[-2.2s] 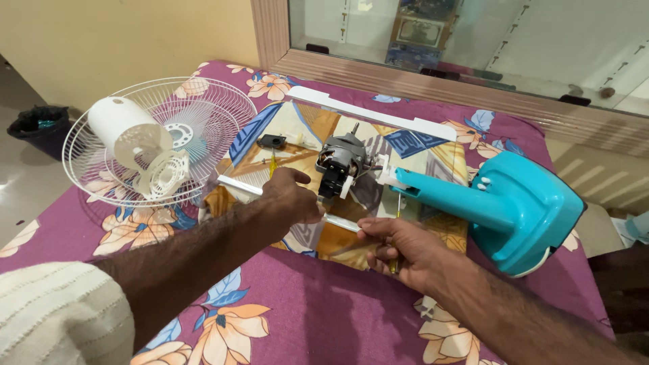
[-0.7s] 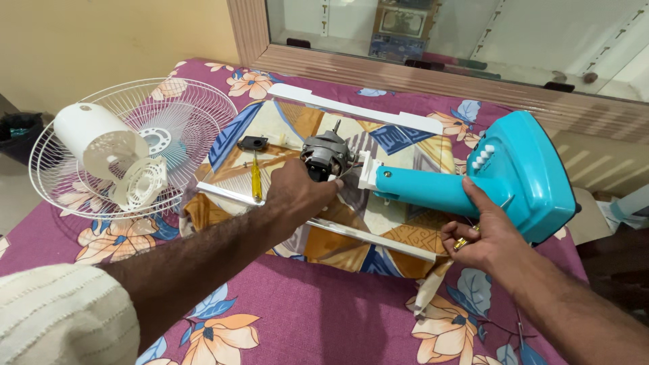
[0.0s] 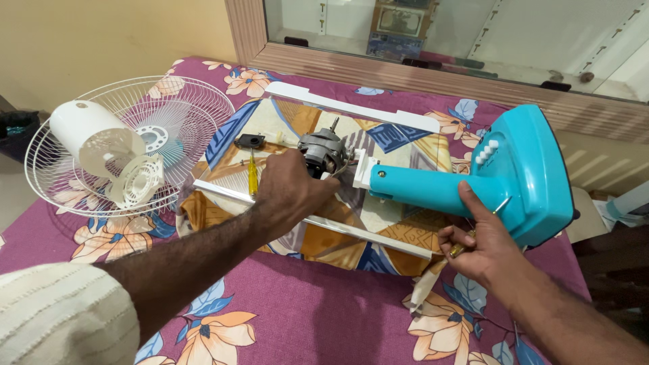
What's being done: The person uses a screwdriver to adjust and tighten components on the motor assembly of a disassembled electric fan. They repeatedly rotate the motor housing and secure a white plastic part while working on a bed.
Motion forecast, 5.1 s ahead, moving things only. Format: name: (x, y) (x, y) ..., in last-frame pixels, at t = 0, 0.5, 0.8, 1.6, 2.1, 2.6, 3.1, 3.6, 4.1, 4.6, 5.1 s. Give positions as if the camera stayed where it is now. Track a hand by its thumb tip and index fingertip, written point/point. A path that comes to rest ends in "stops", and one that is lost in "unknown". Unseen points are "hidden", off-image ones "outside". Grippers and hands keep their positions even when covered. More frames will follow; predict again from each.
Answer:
teal fan body with exposed motor: (441, 189) (442, 187) (440, 182) (436, 186) (435, 183) (435, 184) (426, 165) (416, 157) (407, 160) (392, 152) (398, 150)
small yellow-handled screwdriver: (471, 235) (477, 228) (480, 222) (481, 220) (508, 184) (563, 159) (575, 138) (565, 126) (552, 155) (559, 158) (392, 164)
left hand: (333, 183)/(313, 189) (334, 183)/(307, 187) (333, 196)/(312, 197) (340, 192)/(315, 189) (342, 188)/(321, 190) (342, 188)/(317, 187) (320, 173)/(295, 182) (303, 169)/(276, 174) (299, 169)/(270, 168) (296, 161)/(261, 167) (237, 190)/(235, 169)
right hand: (464, 186)/(465, 203) (466, 187)/(472, 201) (466, 183)/(472, 195) (464, 179)/(469, 206) (462, 182)/(485, 198) (507, 174)/(528, 189) (509, 150)/(550, 171) (496, 138)/(538, 151) (482, 148)/(511, 162) (516, 133)/(550, 124) (355, 162)/(357, 156)

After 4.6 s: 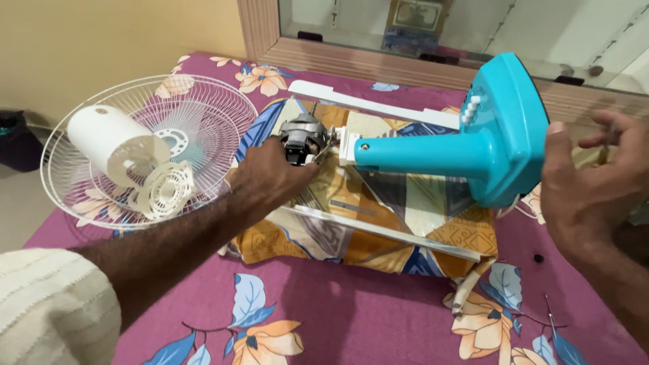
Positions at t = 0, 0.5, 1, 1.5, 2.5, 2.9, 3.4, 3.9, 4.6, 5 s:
small yellow-handled screwdriver: (598, 157) (430, 166) (350, 181) (378, 182) (369, 181) (368, 177) (365, 187) (391, 227) (393, 232) (334, 203)
left hand: (323, 162)/(284, 169) (264, 195)/(258, 172) (257, 187)/(267, 177) (290, 183)/(289, 173) (320, 176)/(321, 167) (319, 181)/(321, 167) (316, 187)/(318, 167) (303, 195)/(316, 169) (296, 203)/(298, 180) (296, 188)/(297, 186)
right hand: (555, 133)/(589, 124) (391, 164)/(391, 158) (325, 198)/(324, 192) (347, 192)/(359, 186) (339, 183)/(353, 160) (339, 182)/(352, 158) (344, 203)/(350, 155) (364, 237)/(369, 219) (364, 249)/(366, 237) (314, 207)/(318, 183)

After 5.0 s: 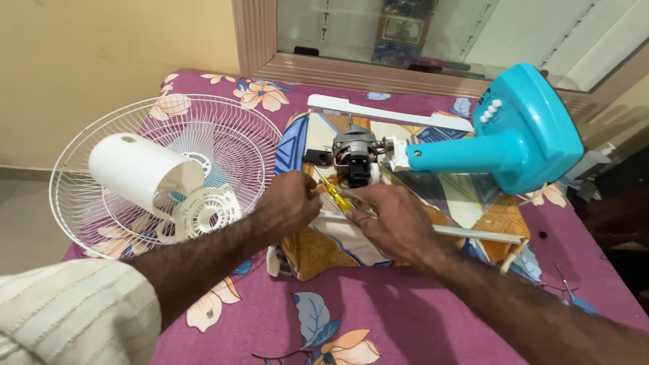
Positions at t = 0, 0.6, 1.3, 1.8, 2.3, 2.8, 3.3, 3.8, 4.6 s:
small yellow-handled screwdriver: (365, 209) (358, 225) hidden hidden hidden (455, 185) (455, 196) (462, 191) hidden
left hand: (316, 200)/(313, 198) (327, 193)/(322, 190) (314, 172)/(324, 160) (305, 175)/(300, 170) (310, 180)/(320, 146) (307, 178)/(333, 127) (311, 171)/(329, 144) (322, 172)/(333, 159) (343, 176)/(340, 159)
right hand: (347, 215)/(344, 192) (347, 231)/(344, 218) (346, 192)/(376, 134) (349, 192)/(376, 136) (385, 163)/(405, 133) (432, 193)/(447, 165) (432, 203)/(444, 174) (437, 202)/(449, 157) (446, 186)/(437, 141)

